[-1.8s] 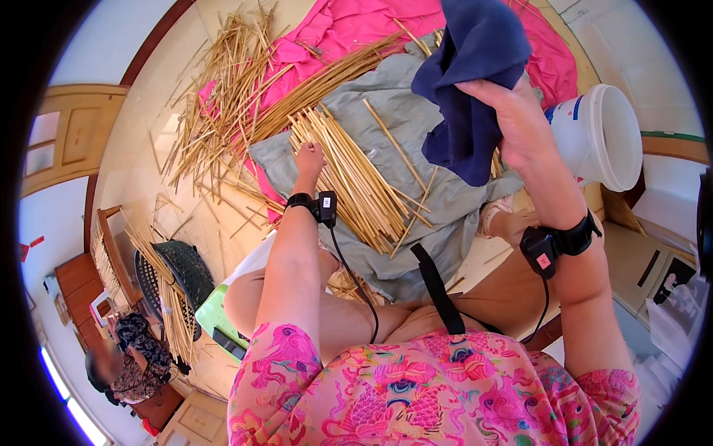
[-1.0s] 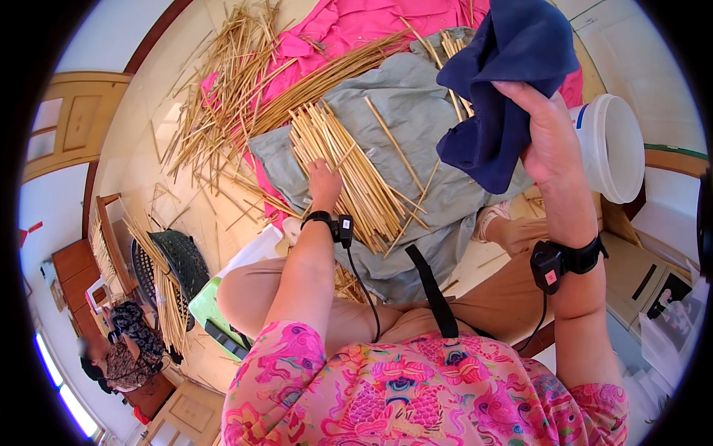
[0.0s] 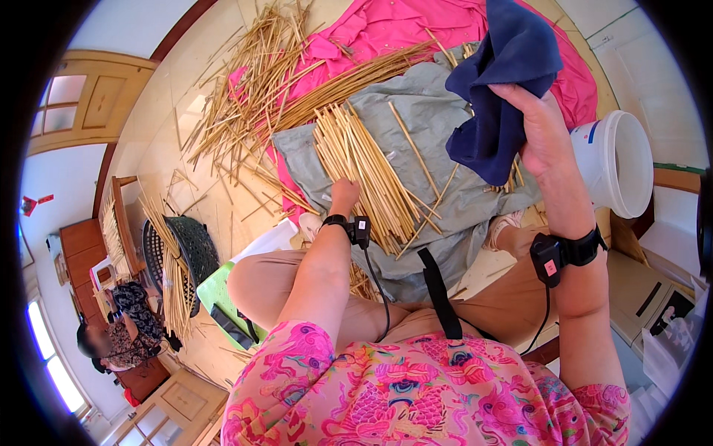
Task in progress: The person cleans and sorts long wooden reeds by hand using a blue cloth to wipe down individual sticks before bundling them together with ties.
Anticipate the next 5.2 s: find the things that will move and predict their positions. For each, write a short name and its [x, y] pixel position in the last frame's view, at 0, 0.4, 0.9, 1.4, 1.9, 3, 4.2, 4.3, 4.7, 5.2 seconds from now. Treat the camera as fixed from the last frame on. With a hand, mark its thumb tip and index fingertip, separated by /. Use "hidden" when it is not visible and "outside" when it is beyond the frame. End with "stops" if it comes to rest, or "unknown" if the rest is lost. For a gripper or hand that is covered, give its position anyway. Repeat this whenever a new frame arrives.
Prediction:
dark blue cloth: [501, 91] [504, 90] [535, 88] [527, 83] [482, 88] [457, 91] [532, 64] [505, 67] [465, 82] [452, 90]
single reed stick: [414, 149] [414, 149] [414, 149] [416, 145] [419, 91] [353, 180] [393, 71] [348, 55] [377, 72] [408, 93]
left hand: [356, 181]/[350, 187] [366, 179]/[362, 185] [437, 175]/[429, 162] [421, 160]/[419, 152] [408, 137]/[409, 115] [440, 148]/[429, 175] [436, 148]/[431, 147] [426, 138]/[421, 135] [443, 169]/[433, 161] [433, 152]/[432, 146]
right hand: [497, 80]/[492, 68] [502, 79]/[497, 66] [531, 84]/[529, 72] [524, 85]/[521, 72] [468, 101]/[468, 85] [444, 110]/[447, 95] [540, 50]/[536, 45] [509, 65]/[508, 58] [453, 89]/[458, 76] [439, 109]/[442, 94]

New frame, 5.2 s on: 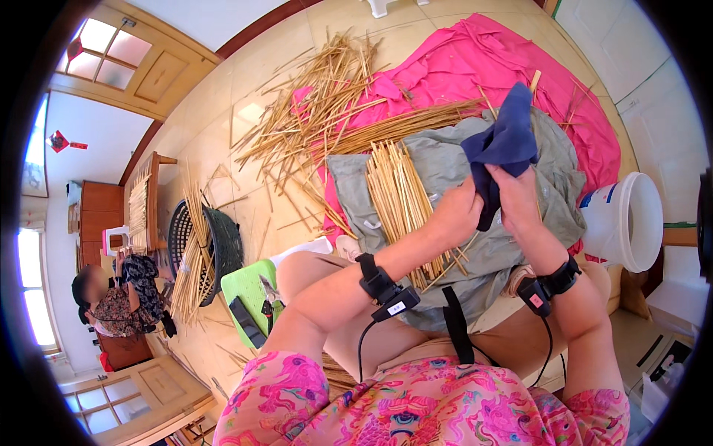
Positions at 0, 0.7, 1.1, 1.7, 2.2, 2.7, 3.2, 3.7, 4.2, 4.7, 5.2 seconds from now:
dark blue cloth: [501, 145] [533, 134] [521, 136] [555, 130] [519, 134] [493, 156] [541, 129] [588, 126] [582, 129] [575, 132] [571, 141]
single reed stick: [505, 137] [504, 189] [494, 183] [510, 167] [512, 145] [495, 147] [503, 194] [506, 197] [399, 213] hidden hidden
left hand: [480, 193]/[479, 188] [494, 202]/[494, 222] [490, 198]/[484, 206] [483, 192]/[475, 191] [491, 195]/[484, 208] [478, 179]/[477, 205] [489, 222]/[475, 225] [462, 238]/[451, 238] [400, 231]/[397, 230] [400, 244]/[395, 246] [386, 210]/[382, 206]
right hand: [489, 158]/[493, 147] [523, 135]/[526, 126] [515, 141]/[519, 130] [557, 121]/[560, 115] [513, 139]/[518, 126] [483, 168]/[485, 155] [535, 128]/[539, 119] [593, 115]/[599, 111] [586, 115]/[588, 109] [585, 115]/[588, 110] [582, 122]/[581, 117]

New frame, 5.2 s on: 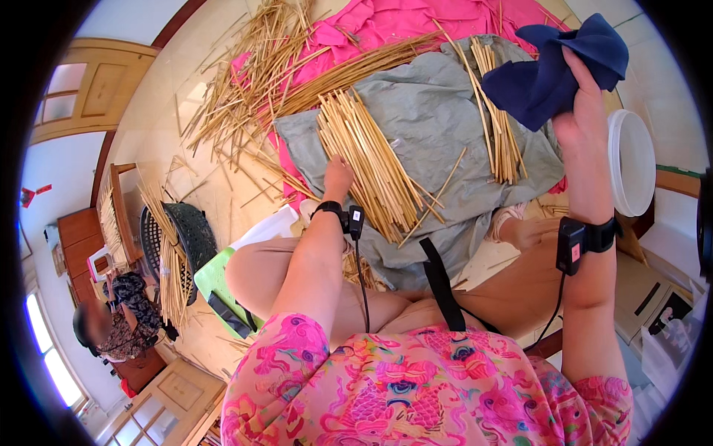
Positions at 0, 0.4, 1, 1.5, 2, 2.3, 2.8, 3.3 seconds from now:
dark blue cloth: [554, 71] [556, 80] [583, 78] [619, 116] [629, 138] [626, 132] [611, 97] [602, 80]
pair of long reeds: [478, 95] [478, 95] [478, 95] [478, 95] [478, 83] [469, 97] [447, 107] [451, 119]
left hand: [347, 164]/[341, 161] [346, 153]/[342, 146] [361, 125]/[357, 125] [469, 143]/[463, 128] [496, 131]/[486, 122] [477, 136]/[471, 131] [444, 139]/[444, 125] [439, 153]/[444, 161]
right hand: [567, 49]/[564, 44] [572, 58]/[568, 52] [603, 61]/[600, 55] [644, 104]/[637, 95] [657, 132]/[643, 118] [652, 122]/[642, 110] [633, 89]/[627, 81] [625, 73]/[616, 65]

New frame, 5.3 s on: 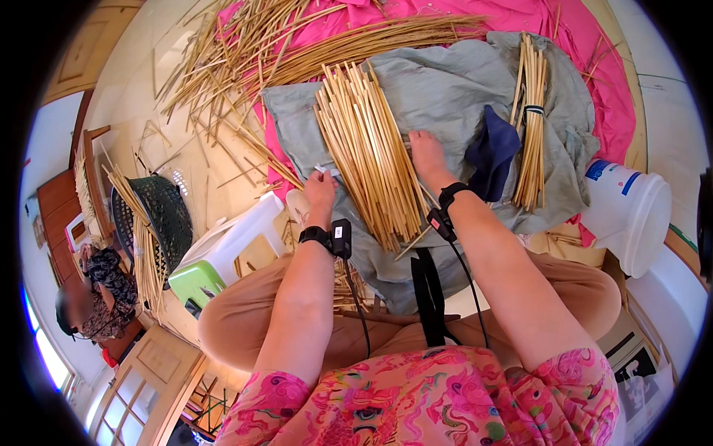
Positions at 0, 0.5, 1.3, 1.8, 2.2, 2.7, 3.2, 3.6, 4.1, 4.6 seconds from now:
large bundle of cut reeds: [370, 156] [370, 156] [373, 156] [374, 156] [374, 157] [370, 157] [372, 157] [372, 159] [374, 159] [387, 154]
white tie strip: [326, 171] [349, 143] [379, 155] [383, 153] [382, 141] [376, 148] [372, 156] [372, 161] [367, 148] [392, 136]
left hand: [327, 171]/[330, 176] [352, 148]/[353, 151] [385, 155]/[389, 158] [381, 152]/[383, 159] [382, 155]/[382, 153] [377, 159]/[374, 158] [335, 166]/[336, 169] [336, 153]/[337, 158] [368, 135]/[366, 135] [383, 155]/[384, 150]
right hand: [417, 147]/[414, 139] [399, 148]/[402, 147] [393, 147]/[392, 141] [390, 165]/[392, 164] [385, 149]/[382, 145] [374, 147]/[379, 154] [418, 135]/[412, 139] [407, 120]/[408, 128] [372, 155]/[369, 149] [385, 141]/[374, 142]

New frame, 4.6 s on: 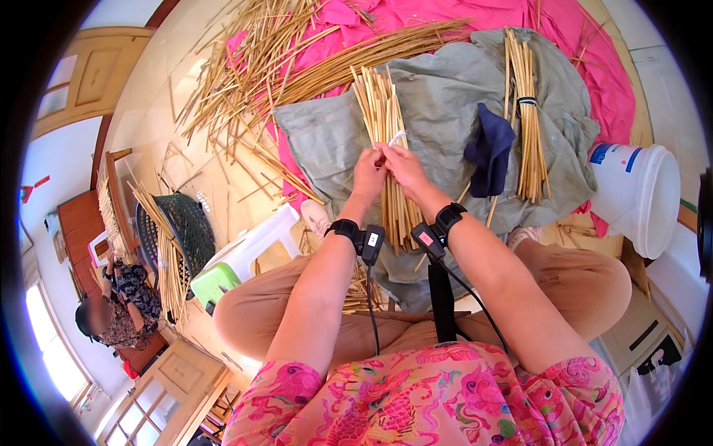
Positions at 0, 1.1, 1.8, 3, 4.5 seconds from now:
white tie strip: [392, 143] [398, 147] [390, 153] [397, 158] [385, 158]
left hand: [386, 161]/[387, 156] [400, 158]/[395, 159] [389, 158]/[390, 153] [391, 165]/[394, 159] [378, 167]/[370, 167]
right hand: [385, 147]/[375, 149] [409, 158]/[413, 160] [402, 155]/[402, 152] [406, 156]/[401, 151] [405, 148]/[410, 148]

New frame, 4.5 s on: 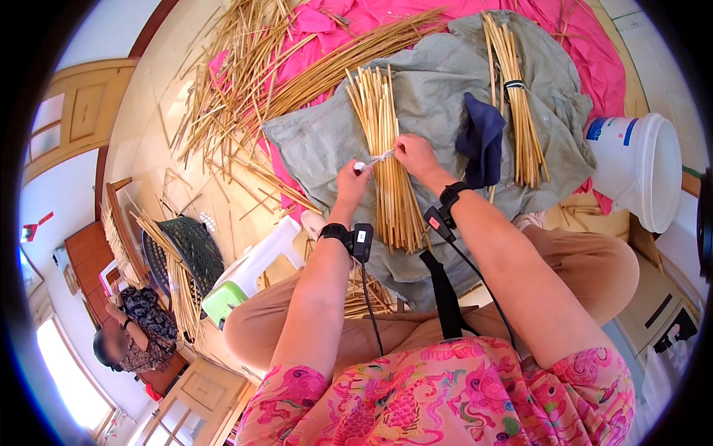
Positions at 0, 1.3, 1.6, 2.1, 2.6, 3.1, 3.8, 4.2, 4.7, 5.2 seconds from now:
large bundle of cut reeds: [385, 158] [144, 164] [127, 234] [132, 332] [278, 431] [403, 390] hidden hidden hidden hidden
white tie strip: [378, 159] [81, 156] [84, 252] [103, 354] [265, 437] [397, 394] hidden hidden hidden hidden
left hand: [372, 169]/[364, 170] [119, 186]/[144, 131] [110, 259]/[122, 197] [120, 356]/[107, 307] [276, 433]/[279, 424] [396, 381]/[398, 380] [363, 370]/[364, 369] [186, 374]/[184, 367] [126, 263]/[131, 246] [253, 151]/[251, 156]
right hand: [396, 148]/[401, 147] [247, 231]/[221, 148] [318, 290]/[271, 188] [205, 352]/[177, 282] [329, 164]/[328, 135] [320, 206]/[315, 171] [412, 168]/[413, 163] [482, 168]/[487, 170] [432, 194]/[433, 194] [427, 173]/[432, 174]

